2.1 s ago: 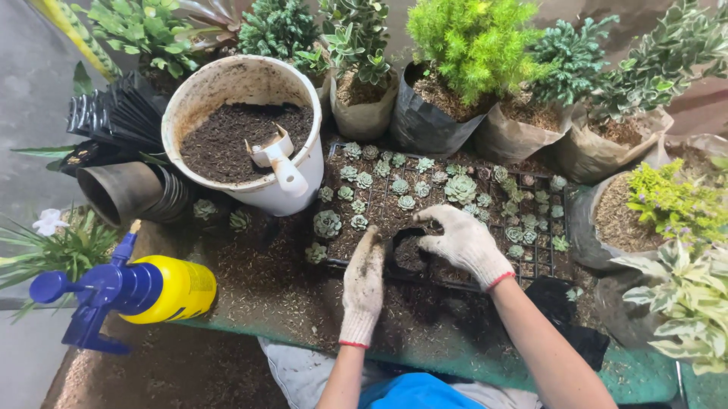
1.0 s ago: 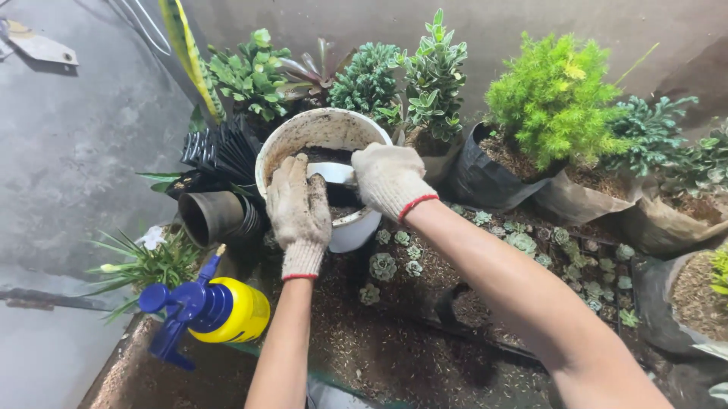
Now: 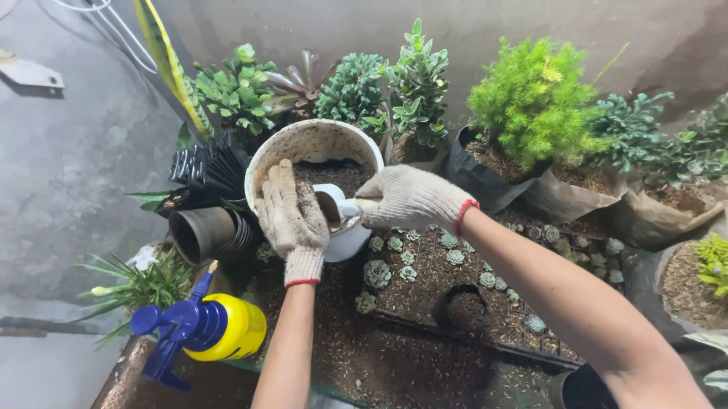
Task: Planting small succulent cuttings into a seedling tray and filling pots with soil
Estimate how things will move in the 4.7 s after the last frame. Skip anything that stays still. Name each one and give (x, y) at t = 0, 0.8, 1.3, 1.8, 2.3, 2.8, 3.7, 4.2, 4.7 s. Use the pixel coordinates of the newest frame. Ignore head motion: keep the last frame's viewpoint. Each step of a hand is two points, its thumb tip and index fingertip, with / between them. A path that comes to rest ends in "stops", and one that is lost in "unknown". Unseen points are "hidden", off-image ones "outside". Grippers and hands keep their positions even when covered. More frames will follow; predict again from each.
white plastic scoop: (334, 206) (389, 239) (436, 240) (530, 329) (518, 322) (516, 321) (516, 320) (520, 319) (526, 319)
left hand: (307, 188)/(285, 166) (313, 178)/(291, 161) (321, 192)/(307, 179) (379, 290)/(353, 273) (444, 307)/(431, 286) (444, 298)/(445, 286) stops
right hand: (359, 209)/(361, 212) (432, 278)/(416, 257) (475, 303)/(468, 259) (597, 387)/(574, 347) (581, 359)/(561, 328) (580, 355)/(558, 324) (576, 349)/(565, 319) (573, 348)/(567, 317) (587, 343)/(573, 317)

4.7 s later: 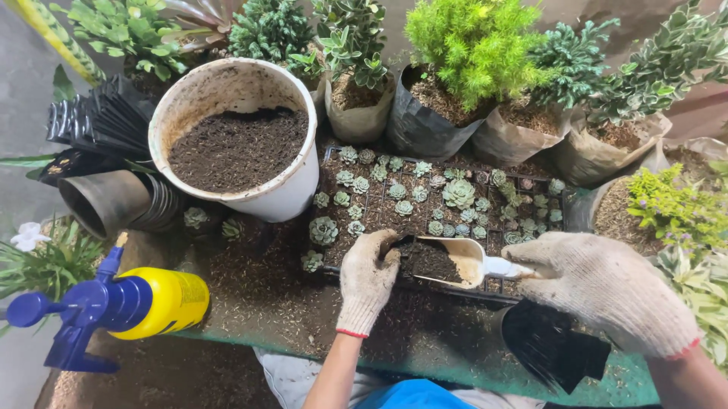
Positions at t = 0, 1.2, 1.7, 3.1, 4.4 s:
white plastic scoop: (464, 262) (470, 265) (477, 264) (264, 107) (259, 156)
left hand: (391, 252)/(393, 234) (432, 283)/(383, 233) (435, 282)/(385, 232) (223, 133)/(191, 110) (256, 190)/(253, 180)
right hand: (518, 281)/(508, 256) (529, 284)/(521, 255) (535, 281)/(523, 257) (300, 107)/(308, 107) (300, 177)/(298, 155)

